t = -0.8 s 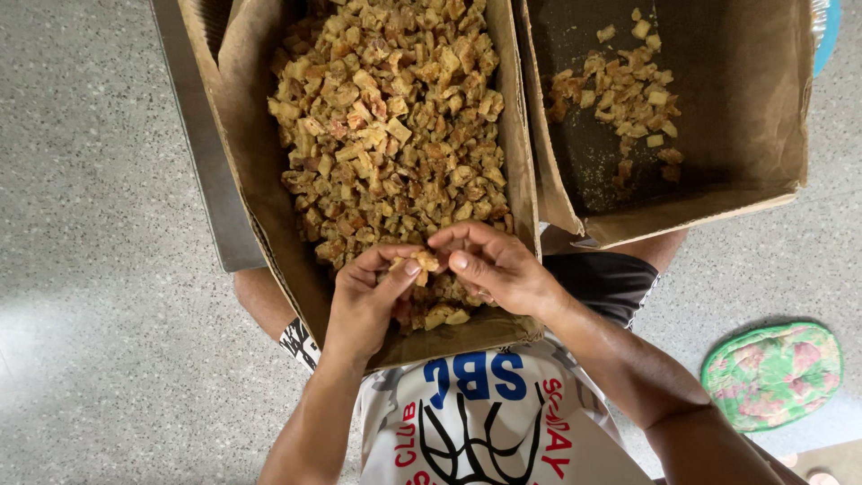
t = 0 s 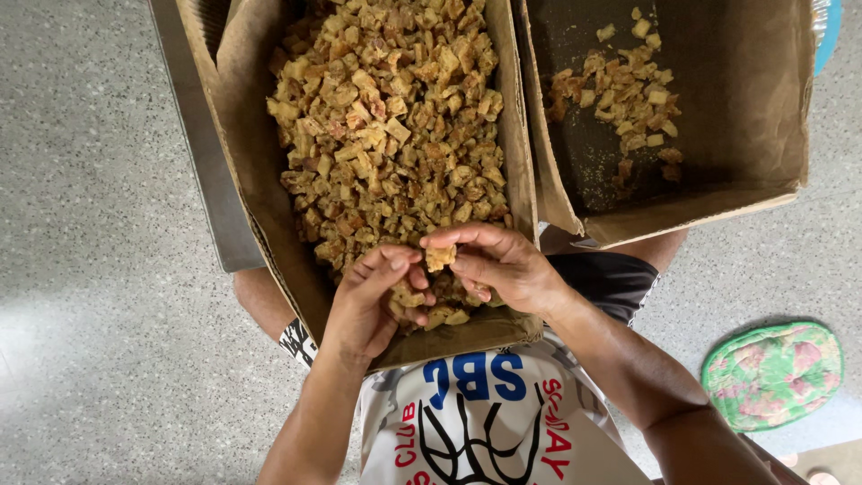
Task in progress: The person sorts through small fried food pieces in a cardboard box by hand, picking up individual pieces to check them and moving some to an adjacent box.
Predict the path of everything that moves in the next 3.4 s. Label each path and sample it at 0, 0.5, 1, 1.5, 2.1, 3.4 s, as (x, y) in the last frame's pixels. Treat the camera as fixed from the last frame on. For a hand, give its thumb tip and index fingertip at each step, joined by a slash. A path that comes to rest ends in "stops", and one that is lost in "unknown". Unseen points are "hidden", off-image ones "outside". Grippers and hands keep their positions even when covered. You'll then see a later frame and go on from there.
golden fried food piece: (439, 256) (434, 262) (435, 257) (435, 267) (430, 267) (384, 254)
handful of fried food pieces: (407, 302) (394, 278) (392, 284) (391, 281) (389, 283) (399, 271)
left hand: (401, 259)/(414, 260) (424, 275)/(423, 257) (428, 280)/(424, 260) (422, 273)/(421, 257) (420, 282)/(415, 267) (369, 261)/(364, 252)
right hand: (457, 263)/(435, 242) (451, 269)/(432, 244) (454, 268)/(432, 240) (453, 268)/(438, 249) (440, 286)/(427, 254) (485, 217)/(443, 217)

